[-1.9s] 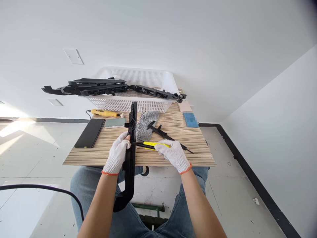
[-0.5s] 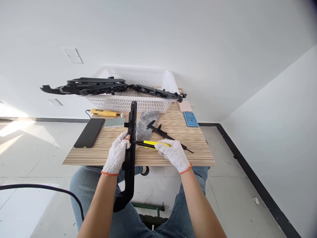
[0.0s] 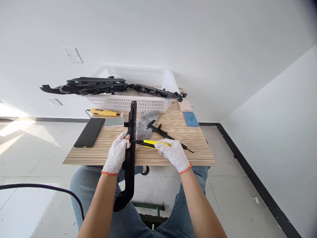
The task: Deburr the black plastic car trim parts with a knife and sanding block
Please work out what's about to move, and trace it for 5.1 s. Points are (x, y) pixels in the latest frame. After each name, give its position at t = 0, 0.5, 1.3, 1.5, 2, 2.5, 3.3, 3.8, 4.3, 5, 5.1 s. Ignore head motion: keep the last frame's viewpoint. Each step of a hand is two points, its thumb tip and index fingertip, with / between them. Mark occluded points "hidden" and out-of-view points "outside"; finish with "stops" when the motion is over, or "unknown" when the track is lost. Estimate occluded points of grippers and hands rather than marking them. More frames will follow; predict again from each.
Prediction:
yellow and black utility knife: (152, 143) (153, 141) (155, 140) stops
left hand: (132, 138)/(132, 135) (133, 138)/(133, 134) (133, 138)/(133, 135) (133, 137)/(133, 135) (133, 138)/(131, 137) (133, 138)/(132, 135) (131, 134)/(128, 141) (132, 145)/(129, 136) (134, 137)/(129, 141) (128, 133)/(126, 141) (130, 133)/(128, 139)

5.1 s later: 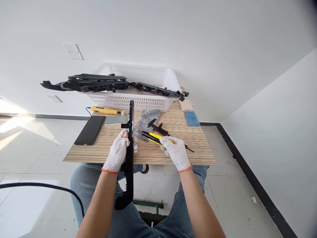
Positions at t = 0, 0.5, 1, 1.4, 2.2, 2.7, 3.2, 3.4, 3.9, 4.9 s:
yellow and black utility knife: (156, 138) (151, 143) (151, 143) (154, 140) (152, 142) stops
right hand: (159, 139)/(157, 141) (155, 141)/(154, 144) (155, 142)/(154, 143) (155, 141)/(154, 143) (156, 140)/(155, 142) (155, 142)/(154, 144) stops

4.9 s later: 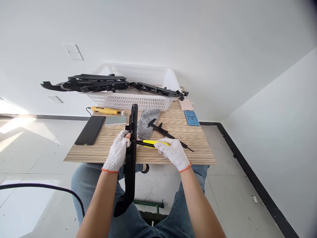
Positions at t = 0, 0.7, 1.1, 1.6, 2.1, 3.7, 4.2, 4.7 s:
yellow and black utility knife: (151, 143) (151, 142) (151, 141) (151, 145) (149, 150) (151, 141) (153, 140) (150, 144)
right hand: (154, 143)/(154, 144) (155, 144)/(153, 145) (155, 142)/(153, 143) (155, 145)/(154, 147) (153, 149)/(152, 151) (154, 140)/(154, 144) (156, 140)/(155, 144) (153, 143)/(153, 148)

